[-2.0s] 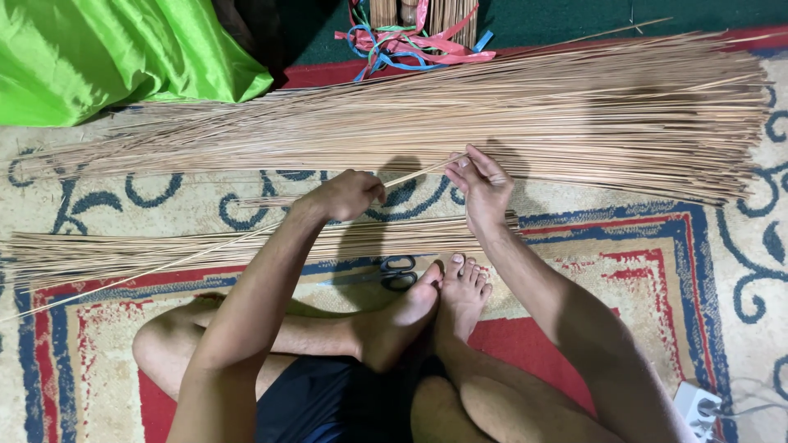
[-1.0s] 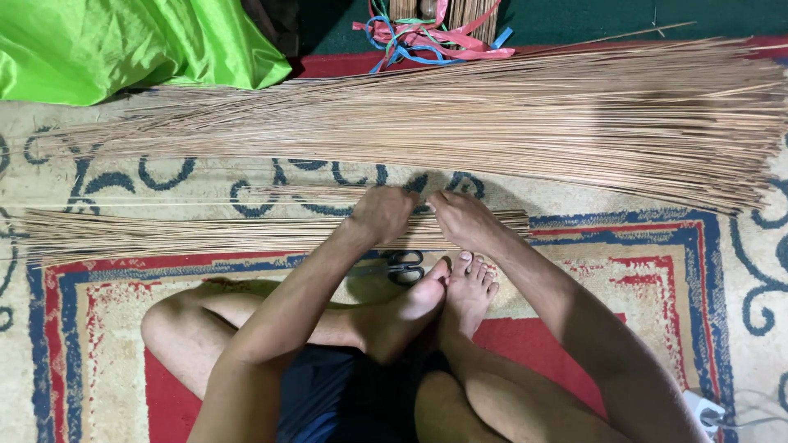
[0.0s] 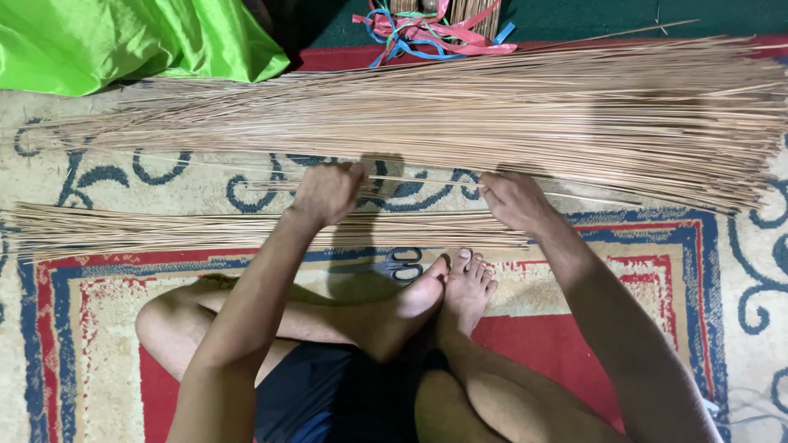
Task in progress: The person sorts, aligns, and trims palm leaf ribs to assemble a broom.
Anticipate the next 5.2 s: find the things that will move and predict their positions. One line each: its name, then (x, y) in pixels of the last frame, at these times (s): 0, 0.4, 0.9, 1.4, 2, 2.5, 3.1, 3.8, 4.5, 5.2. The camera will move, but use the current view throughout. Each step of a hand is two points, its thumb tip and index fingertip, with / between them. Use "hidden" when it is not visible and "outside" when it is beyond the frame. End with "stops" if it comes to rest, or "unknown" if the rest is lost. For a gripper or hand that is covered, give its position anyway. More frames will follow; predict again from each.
long thin palm leaf rib: (367, 176) (419, 192) (476, 204) (517, 209) (543, 234) (525, 234) (538, 252) (533, 230) (516, 255) (508, 257)
black-handled scissors: (387, 265) (387, 265) (387, 265) (387, 265) (387, 265) (387, 265) (387, 265) (386, 266) (423, 230) (372, 222)
left hand: (349, 191)/(351, 188) (392, 205)/(394, 206) (401, 208)/(401, 209) (376, 205)/(375, 202) (388, 220)/(382, 222) (336, 221)/(339, 203) (349, 212)/(350, 196) (330, 206)/(332, 193) (329, 205)/(333, 193) (350, 211)/(352, 200)
right hand: (486, 194)/(485, 196) (445, 204)/(445, 203) (436, 207)/(436, 207) (458, 207)/(455, 214) (423, 227)/(415, 232) (409, 228)/(408, 231) (416, 225)/(425, 236) (403, 273)/(407, 266) (452, 254)/(444, 235) (396, 248)/(420, 218)

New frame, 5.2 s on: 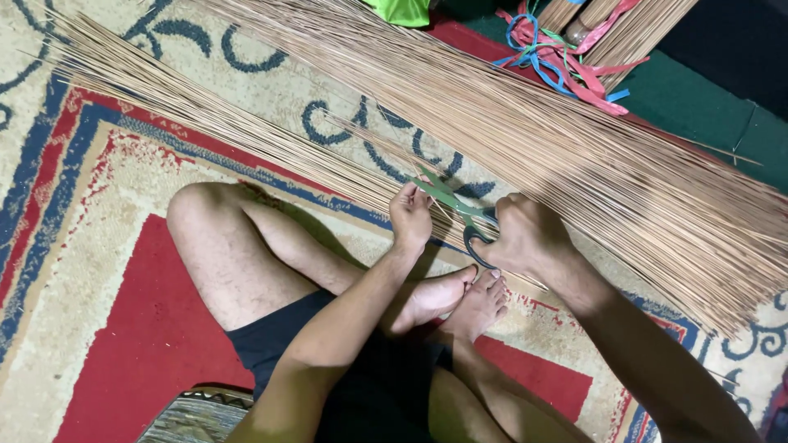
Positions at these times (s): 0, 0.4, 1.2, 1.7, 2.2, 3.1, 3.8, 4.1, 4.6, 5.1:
long thin palm leaf rib: (557, 295) (556, 295) (560, 296) (568, 305) (568, 309) (554, 310) (513, 291) (566, 290) (509, 233) (479, 224)
black-handled scissors: (465, 210) (462, 211) (460, 211) (451, 191) (452, 193) (436, 217) (422, 247) stops
left hand: (422, 187)/(431, 178) (419, 194)/(427, 184) (420, 193)/(431, 186) (419, 191)/(427, 186) (425, 192)/(432, 191) (371, 214)/(379, 203) (300, 155)/(305, 142) (319, 126)/(280, 123) (429, 204)/(436, 207) (463, 224)/(461, 222)
right hand: (477, 244)/(506, 226) (469, 238)/(497, 221) (469, 240)/(496, 226) (463, 206)/(477, 196) (462, 204)/(477, 199) (456, 241)/(464, 228) (474, 259)/(461, 266) (478, 235)/(475, 240) (492, 231)/(488, 229) (482, 232)/(481, 229)

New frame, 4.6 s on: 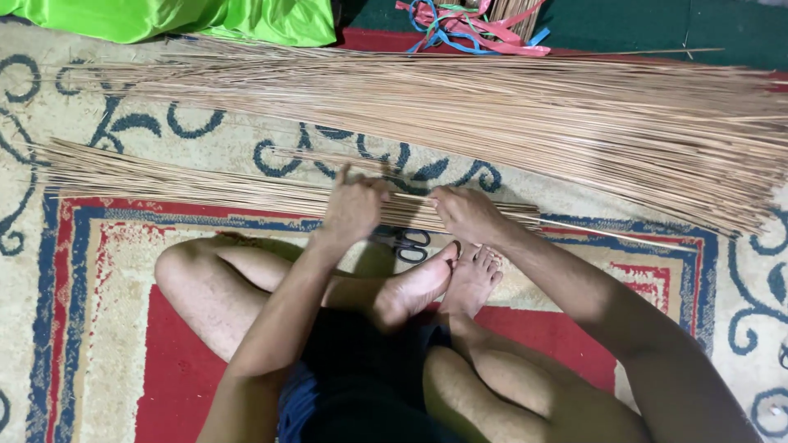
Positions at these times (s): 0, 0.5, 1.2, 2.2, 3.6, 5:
long thin palm leaf rib: (456, 203) (426, 204) (342, 195) (333, 196) hidden hidden
left hand: (373, 201)/(383, 202) (408, 209)/(409, 207) (381, 205)/(389, 203) (400, 203)/(399, 205) (400, 213)/(398, 210) (376, 119)/(372, 112)
right hand: (437, 206)/(435, 206) (434, 211)/(433, 208) (466, 216)/(466, 216) (556, 214)/(541, 205) (535, 226)/(538, 221) (431, 119)/(432, 116)

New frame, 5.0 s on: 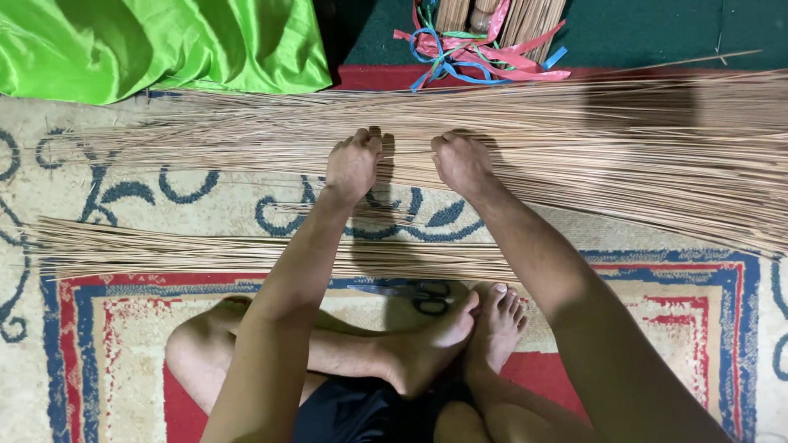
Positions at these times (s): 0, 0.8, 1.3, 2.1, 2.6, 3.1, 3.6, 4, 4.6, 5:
long thin palm leaf rib: hidden (410, 161) (436, 195) (350, 220) (314, 227) (274, 236) (261, 245) (242, 251) (221, 267) (222, 267)
left hand: (377, 160)/(372, 153) (406, 165)/(398, 164) (360, 205)/(367, 204) (430, 231)/(433, 227) (426, 232)/(436, 232) (417, 226)/(429, 221) (418, 236)/(429, 230) (424, 226)/(434, 226) (433, 216)/(442, 211) (433, 214)/(444, 215)
right hand: (437, 158)/(438, 155) (439, 170)/(439, 161) (499, 207)/(498, 204) (463, 218)/(458, 218) (466, 223)/(462, 222) (492, 220)/(492, 223) (488, 226)/(486, 226) (499, 220)/(489, 217) (477, 222)/(469, 205) (490, 211)/(486, 189)

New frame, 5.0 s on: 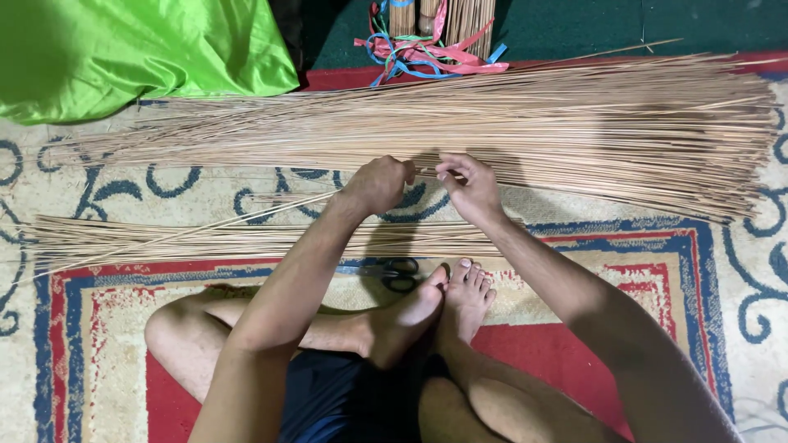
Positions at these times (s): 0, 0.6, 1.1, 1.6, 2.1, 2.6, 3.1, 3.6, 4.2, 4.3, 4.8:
long thin palm leaf rib: (203, 229) (196, 226) (193, 195) (270, 181) (330, 193) (398, 199) (445, 202) (509, 197) (527, 233) (527, 235) (538, 238)
left hand: (396, 182)/(406, 185) (408, 189)/(418, 194) (403, 205)/(408, 205) (350, 198)/(354, 196) (382, 205)/(385, 206) (396, 213)/(404, 212) (375, 207)/(379, 212) (340, 199)/(339, 198) (394, 225)/(393, 233) (398, 224)/(393, 210) (332, 211)/(333, 191)
right hand: (445, 175)/(440, 155) (436, 182)/(431, 174) (438, 195)/(431, 186) (489, 192)/(486, 193) (452, 203)/(446, 200) (431, 213)/(427, 212) (452, 209)/(449, 211) (485, 199)/(484, 206) (421, 228)/(416, 232) (418, 223)/(415, 228) (423, 218)/(422, 229)

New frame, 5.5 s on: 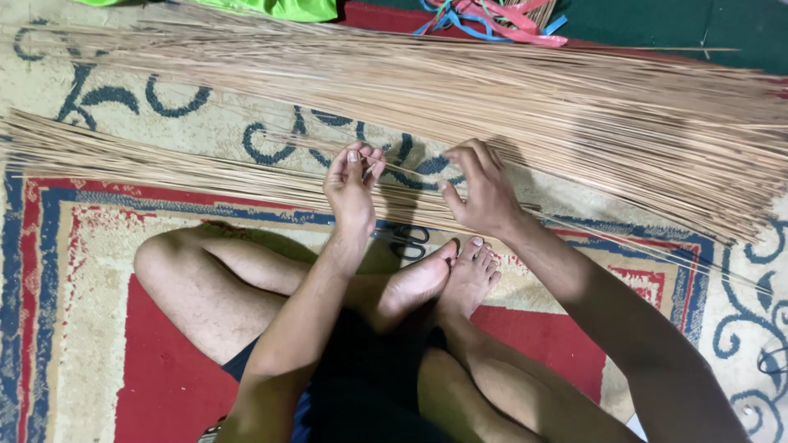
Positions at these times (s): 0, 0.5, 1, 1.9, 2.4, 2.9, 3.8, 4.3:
black-handled scissors: (393, 239) (390, 236) (434, 237) (409, 192) (408, 189) (408, 188) (400, 175) (390, 234)
long thin palm leaf rib: (566, 224) (548, 212) (542, 241) (543, 258) (543, 256) (546, 257) (540, 262) (535, 271)
left hand: (350, 155)/(356, 144) (346, 157)/(354, 146) (349, 156)/(359, 147) (369, 177)/(382, 177) (370, 176)/(382, 183) (372, 178)/(383, 175) (372, 185)/(382, 183) (329, 201)/(338, 193)
right hand: (445, 183)/(443, 157) (403, 249)/(408, 241) (454, 250)/(456, 257) (428, 227)/(456, 215) (426, 221)/(454, 208) (426, 220)/(456, 210) (420, 192)/(436, 185) (395, 246)/(404, 227)

